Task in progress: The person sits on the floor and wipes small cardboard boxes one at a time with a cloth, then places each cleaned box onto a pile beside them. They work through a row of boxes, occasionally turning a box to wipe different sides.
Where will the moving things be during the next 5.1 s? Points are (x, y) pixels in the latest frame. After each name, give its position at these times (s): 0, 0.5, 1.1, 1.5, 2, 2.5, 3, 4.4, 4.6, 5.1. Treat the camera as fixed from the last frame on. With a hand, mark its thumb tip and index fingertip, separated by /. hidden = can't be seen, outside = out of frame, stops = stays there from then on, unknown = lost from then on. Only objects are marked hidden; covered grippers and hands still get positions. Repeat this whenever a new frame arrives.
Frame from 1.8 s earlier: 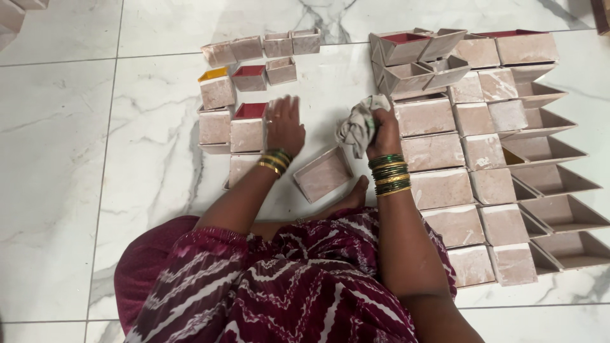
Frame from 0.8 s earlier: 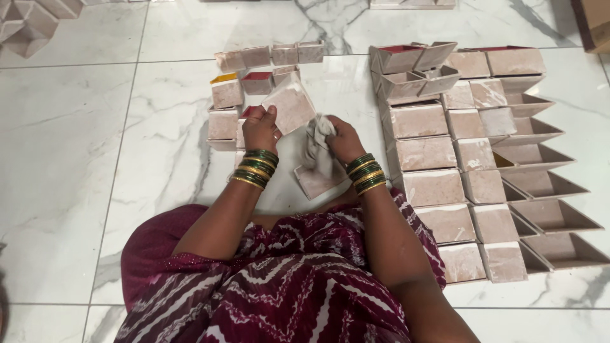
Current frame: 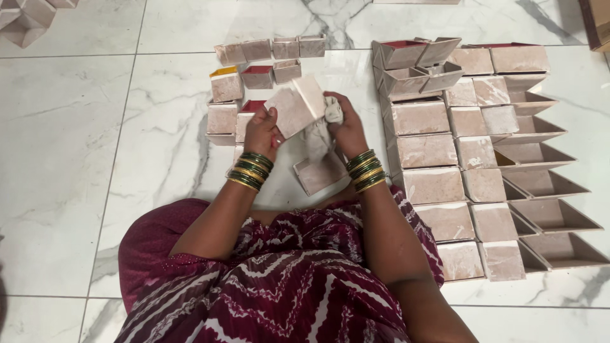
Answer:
crumpled grey cloth: (322, 129) (337, 106) (315, 131) (308, 192) stops
beige triangular box: (295, 106) (320, 130) (306, 137) (272, 122) (398, 110) (415, 113) stops
small beige triangular box: (442, 76) (442, 76) (442, 76) (442, 76) (442, 76) (442, 76) (442, 76) (436, 70) (436, 69) (426, 67)
left hand: (273, 110)/(276, 111) (297, 130)/(299, 119) (310, 157)/(307, 110) (286, 137)/(263, 88) (300, 207)/(297, 171) (257, 191)/(277, 185) (258, 191)/(279, 183) (261, 183)/(284, 181) stops
right hand: (337, 123)/(333, 92) (346, 118)/(339, 99) (319, 134)/(313, 116) (305, 168)/(305, 131) (403, 123)/(407, 112) (422, 122)/(420, 106) (430, 123)/(418, 110) (435, 74)/(429, 69) (436, 76)/(429, 70) (413, 83)/(405, 70)

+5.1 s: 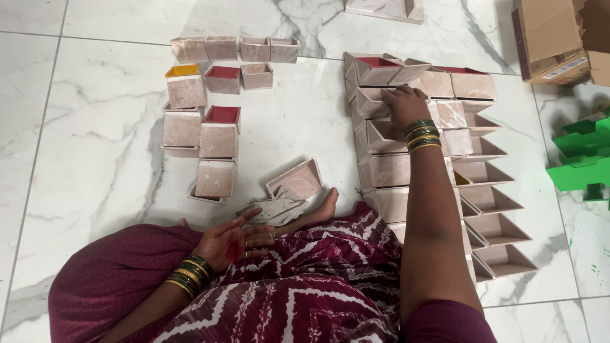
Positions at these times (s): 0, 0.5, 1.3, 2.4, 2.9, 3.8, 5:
beige triangular box: (385, 135) (385, 135) (385, 135) (385, 135) (385, 135) (385, 135) (380, 147)
small beige triangular box: (400, 94) (401, 95) (411, 100) stops
left hand: (239, 217)/(261, 211) (238, 217)/(262, 210) (239, 215)/(261, 209) (242, 209)/(265, 205) (243, 209)/(265, 206) (242, 210)/(264, 206) (232, 242)/(245, 223)
right hand: (390, 110)/(383, 96) (394, 120)/(388, 100) (424, 107)/(424, 83) (417, 77)/(406, 70) (405, 71)/(399, 59) (393, 74)/(391, 56) (359, 163)/(394, 144)

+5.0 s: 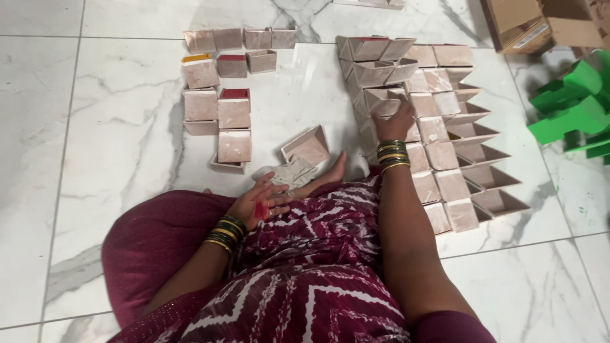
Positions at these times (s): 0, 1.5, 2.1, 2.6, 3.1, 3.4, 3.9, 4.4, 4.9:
crumpled grey cloth: (292, 173) (273, 170) (312, 160) (307, 153) (302, 126) (298, 138) (293, 157) (287, 176) (287, 176)
triangular box with red interior: (234, 146) (234, 146) (234, 146) (245, 134) (263, 123) (284, 130) (282, 149) (401, 113) (389, 124)
left hand: (267, 182)/(274, 172) (270, 176)/(287, 189) (273, 172)/(266, 157) (259, 141)/(221, 104) (247, 119)/(248, 116) (269, 134)/(263, 127) (260, 132)/(288, 144) (266, 136)/(285, 145) (268, 145)/(276, 146)
right hand: (369, 110)/(397, 88) (282, 182)/(273, 177) (317, 155)/(317, 152) (312, 135)/(310, 126) (302, 127)/(303, 111) (285, 147)/(280, 136) (300, 159)/(288, 109) (409, 110)/(424, 106) (380, 128)/(402, 126)

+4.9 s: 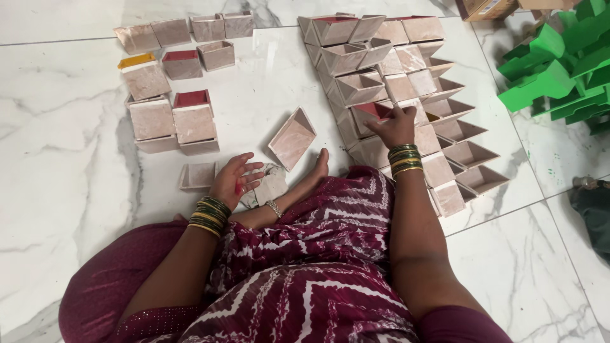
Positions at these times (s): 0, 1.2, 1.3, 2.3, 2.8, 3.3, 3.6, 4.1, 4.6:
crumpled grey cloth: (268, 185) (268, 185) (268, 185) (241, 153) (264, 148) (271, 132) (267, 150) (282, 190) (282, 190)
beige triangular box: (197, 176) (197, 176) (197, 176) (222, 153) (235, 141) (234, 142) (244, 147) (240, 173) (420, 64)
wide beige triangular box: (292, 139) (292, 139) (281, 151) (295, 134) stops
left hand: (243, 158)/(252, 156) (245, 156)/(252, 155) (246, 158)/(254, 155) (250, 169)/(241, 167) (215, 139)/(226, 128) (223, 132)/(237, 126) (240, 145)/(233, 127) (225, 150)/(268, 160) (226, 144)/(245, 144)
right hand: (364, 123)/(387, 117) (300, 146)/(292, 113) (291, 150)/(274, 122) (257, 163)/(241, 146) (275, 142)/(264, 123) (282, 131)/(277, 112) (270, 159)/(264, 150) (267, 190)/(240, 145) (419, 69)/(436, 64)

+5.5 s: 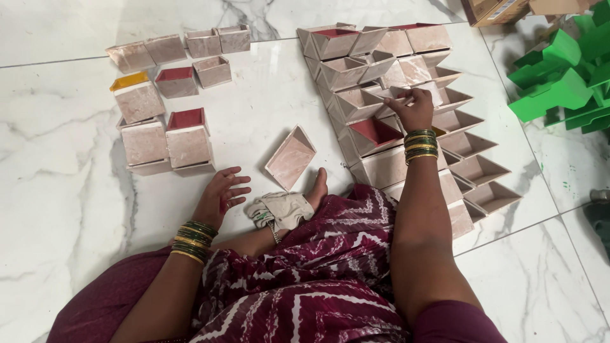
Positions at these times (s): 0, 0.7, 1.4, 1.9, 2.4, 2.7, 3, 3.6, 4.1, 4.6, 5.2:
crumpled grey cloth: (279, 209) (279, 209) (279, 209) (279, 209) (267, 209) (268, 206) (277, 204) (252, 199) (268, 185) (266, 235) (266, 218)
beige triangular box: (393, 100) (395, 101) (393, 166) (391, 164) (394, 160) stops
beige triangular box: (212, 71) (212, 71) (212, 71) (212, 71) (212, 71) (212, 71) (215, 67) (232, 94) (249, 205) (227, 210) (285, 274)
left hand: (229, 177)/(238, 171) (231, 178)/(238, 173) (227, 191)/(231, 185) (229, 188)/(232, 183) (237, 183)/(235, 176) (246, 150)/(244, 124) (249, 80)/(218, 40) (230, 102)/(228, 102) (237, 226)/(233, 222) (215, 244)/(222, 236) (302, 302)/(299, 292)
right hand: (385, 101)/(401, 97) (388, 103)/(406, 98) (394, 183)/(414, 177) (384, 189)/(405, 161) (263, 232)/(256, 212) (266, 224)/(265, 212) (268, 225)/(262, 217) (259, 204)/(258, 195) (281, 190)/(262, 176) (291, 257)/(276, 239) (303, 299)/(294, 283)

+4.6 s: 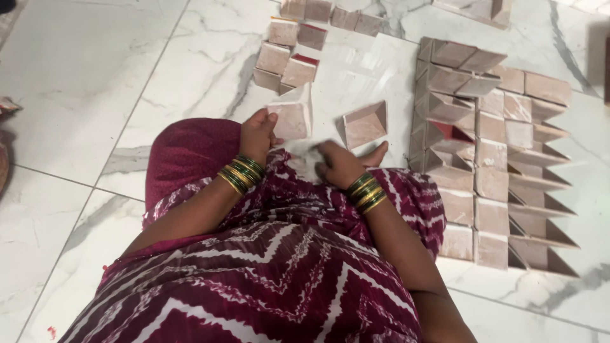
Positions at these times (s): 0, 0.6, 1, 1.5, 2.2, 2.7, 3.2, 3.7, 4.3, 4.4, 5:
crumpled grey cloth: (305, 158) (312, 145) (312, 145) (312, 145) (312, 145) (312, 145) (312, 145) (303, 131) (327, 133) (328, 137) (329, 143)
beige triangular box: (291, 113) (307, 173) (410, 168) (457, 222) (439, 203) (439, 202) (444, 189) stops
triangular box with red interior: (311, 36) (311, 36) (311, 36) (311, 36) (311, 36) (311, 36) (311, 36) (311, 36) (307, 32) (308, 35) (289, 77)
left hand: (274, 114)/(281, 116) (309, 176)/(311, 171) (306, 208)/(310, 201) (291, 224)/(284, 212) (295, 217)/(274, 220) (295, 218)/(288, 223) (310, 214)/(289, 215) (296, 163)/(301, 169) (340, 33)/outside (336, 35)/(330, 4) (281, 66)/(284, 70)
right hand: (317, 166)/(313, 144) (311, 181)/(313, 153) (412, 200)/(415, 190) (464, 241)/(474, 235) (449, 215)/(456, 209) (447, 221)/(466, 201) (377, 164)/(372, 147) (298, 149)/(289, 125) (293, 138)/(284, 127) (291, 143)/(285, 131) (294, 142)/(292, 138)

